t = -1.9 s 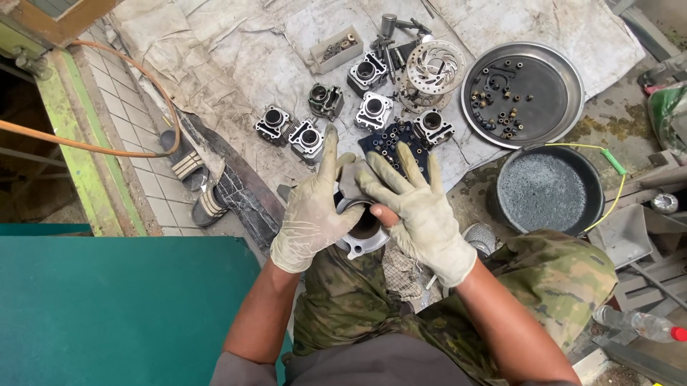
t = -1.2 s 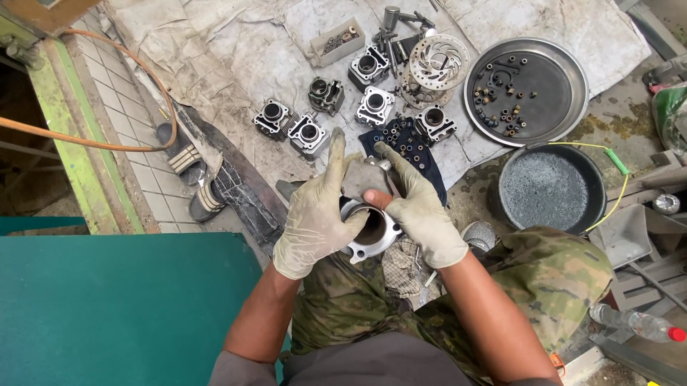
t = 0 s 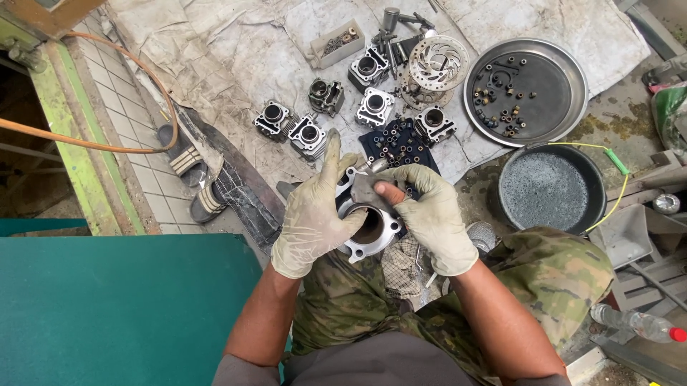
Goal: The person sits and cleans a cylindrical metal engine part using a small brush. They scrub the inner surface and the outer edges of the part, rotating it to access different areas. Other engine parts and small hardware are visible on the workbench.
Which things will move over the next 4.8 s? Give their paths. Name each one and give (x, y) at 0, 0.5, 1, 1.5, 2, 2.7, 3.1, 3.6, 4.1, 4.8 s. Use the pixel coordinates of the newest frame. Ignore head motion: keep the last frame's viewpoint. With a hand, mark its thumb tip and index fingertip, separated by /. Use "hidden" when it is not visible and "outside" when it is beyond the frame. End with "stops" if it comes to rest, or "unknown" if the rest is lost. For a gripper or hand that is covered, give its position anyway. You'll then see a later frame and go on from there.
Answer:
silver finned engine cylinder block: (363, 218) (361, 217) (357, 216) (360, 216) (354, 213) (353, 217) (350, 213) (355, 217) (353, 219) (361, 215)
small gray piece of sandpaper: (371, 187) (368, 183) (352, 170) (364, 176) (372, 178) (363, 189) (380, 209) (363, 179) (359, 183) (387, 224)
left hand: (361, 209)/(336, 132) (362, 211)/(339, 134) (359, 211)/(340, 169) (362, 209)/(345, 165) (355, 210)/(337, 166) (353, 210)/(340, 164) (350, 207)/(332, 165) (356, 210)/(340, 168) stops
right hand: (361, 189)/(370, 182) (366, 195)/(381, 184) (341, 176)/(379, 113) (351, 187)/(393, 125) (376, 216)/(368, 195) (389, 229)/(363, 198) (381, 273)/(378, 223) (372, 247)/(367, 190) (377, 246)/(367, 194) (394, 240)/(398, 232)

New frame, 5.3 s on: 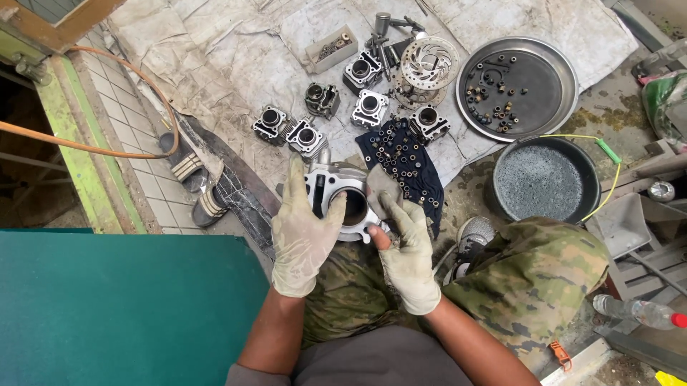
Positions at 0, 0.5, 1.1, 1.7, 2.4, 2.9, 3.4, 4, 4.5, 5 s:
silver finned engine cylinder block: (342, 205) (329, 208) (340, 207) (339, 195) (337, 196) (340, 198) (344, 199) (344, 196) (346, 198) (326, 198)
small gray piece of sandpaper: (382, 187) (347, 150) (344, 109) (358, 165) (363, 190) (366, 180) (371, 191) (383, 199) (404, 193) (418, 197)
left hand: (342, 195)/(298, 156) (332, 259)/(298, 165) (357, 245)/(308, 180) (352, 224)/(321, 165) (352, 229)/(319, 169) (354, 235)/(321, 171) (355, 230)/(324, 170) (354, 230)/(321, 170) (355, 230)/(326, 173) (321, 212)/(284, 169)
right hand: (371, 228)/(383, 199) (355, 176)/(359, 155) (342, 135)/(348, 103) (370, 191)/(367, 172) (361, 223)/(357, 183) (348, 243)/(357, 174) (352, 232)/(361, 185) (380, 220)/(380, 198) (396, 207)/(399, 185) (429, 189)/(427, 188)

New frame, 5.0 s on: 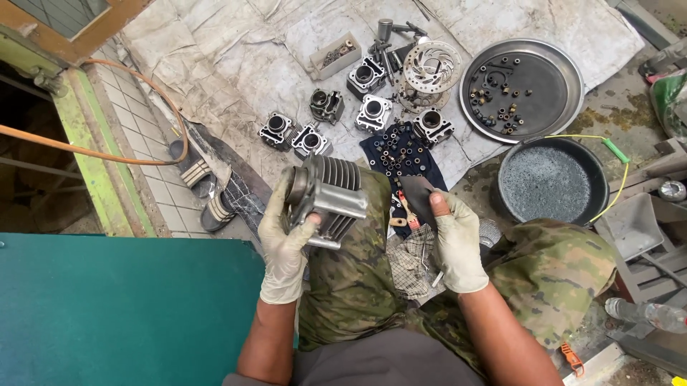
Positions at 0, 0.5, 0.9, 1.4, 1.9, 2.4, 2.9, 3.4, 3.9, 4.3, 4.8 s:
silver finned engine cylinder block: (327, 199) (327, 211) (361, 230) (364, 201) (347, 222) (340, 219) (345, 210) stops
small gray piece of sandpaper: (419, 197) (405, 205) (401, 178) (392, 155) (355, 170) (351, 194) (338, 246) (364, 211) (381, 228) (375, 236) (382, 228)
left hand: (322, 213)/(287, 172) (298, 218)/(297, 203) (317, 216)/(334, 224) (313, 189)/(329, 182) (362, 276)/(278, 209) (365, 248)/(297, 196) (330, 230)/(290, 209) (373, 236)/(293, 212) (329, 226)/(291, 209) (295, 217)/(296, 208) (290, 208)/(305, 206)
right hand: (429, 190)/(427, 189) (406, 205)/(400, 195) (410, 181)/(398, 163) (395, 161)/(384, 152) (360, 176)/(352, 164) (361, 217)/(355, 192) (345, 294)/(341, 247) (362, 270)/(368, 215) (404, 241)/(381, 223) (395, 252)/(370, 238) (398, 238)/(374, 230)

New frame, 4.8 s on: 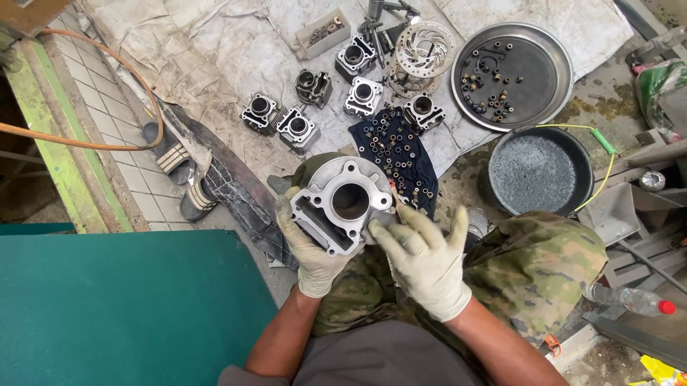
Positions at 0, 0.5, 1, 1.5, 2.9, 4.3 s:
small gray piece of sandpaper: (380, 225) (366, 217) (350, 175) (322, 196) (319, 193) (335, 266)
left hand: (279, 202)/(295, 199) (275, 208)/(295, 206) (361, 250)/(285, 200) (346, 262)/(296, 209) (351, 245)/(291, 201) (311, 215)/(287, 198)
right hand: (396, 235)/(372, 227) (371, 242)/(367, 213) (327, 251)/(340, 175) (324, 258)/(323, 197) (321, 250)/(319, 193) (373, 281)/(340, 258)

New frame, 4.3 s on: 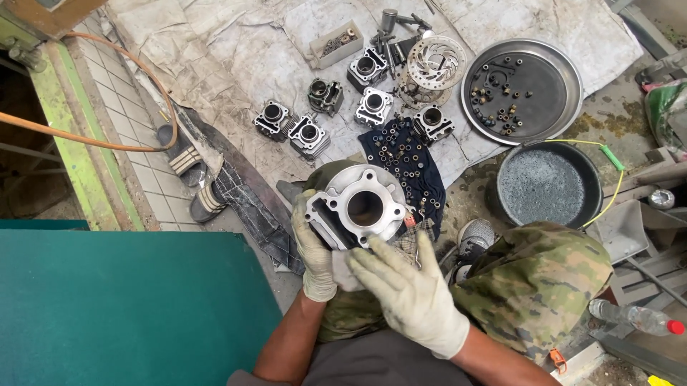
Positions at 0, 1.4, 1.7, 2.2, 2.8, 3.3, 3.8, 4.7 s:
small gray piece of sandpaper: (348, 269) (372, 191) (355, 180) (359, 171) (338, 234) (339, 202) (408, 189) (379, 196)
left hand: (325, 218)/(302, 201) (382, 238)/(304, 199) (368, 236)/(314, 198) (371, 222)/(313, 198) (342, 222)/(311, 200) (349, 219)/(308, 197) (361, 226)/(301, 199) unknown
right hand: (385, 285)/(354, 261) (360, 246)/(376, 188) (338, 238)/(349, 175) (359, 213)/(368, 161) (340, 281)/(342, 230) (321, 260)/(317, 218) (424, 199)/(423, 172) (366, 236)/(383, 175)

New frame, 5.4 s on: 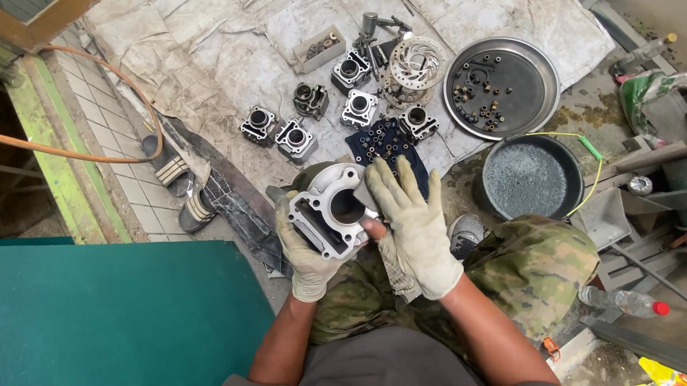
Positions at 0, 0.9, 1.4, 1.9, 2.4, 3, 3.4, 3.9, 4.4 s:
silver finned engine cylinder block: (338, 210) (339, 214) (341, 217) (346, 217) (350, 217) (351, 210) stops
small gray piece of sandpaper: (367, 193) (362, 187) (385, 199) (440, 165) (451, 175) (372, 240) (362, 227) (372, 239) (381, 201)
right hand: (357, 227)/(369, 170) (373, 195)/(366, 191) (386, 194)/(368, 189) (436, 168)/(431, 157) (446, 170)/(446, 159) (355, 285)/(347, 243) (358, 272)/(362, 223) (345, 302)/(344, 249) (372, 251)/(378, 201)

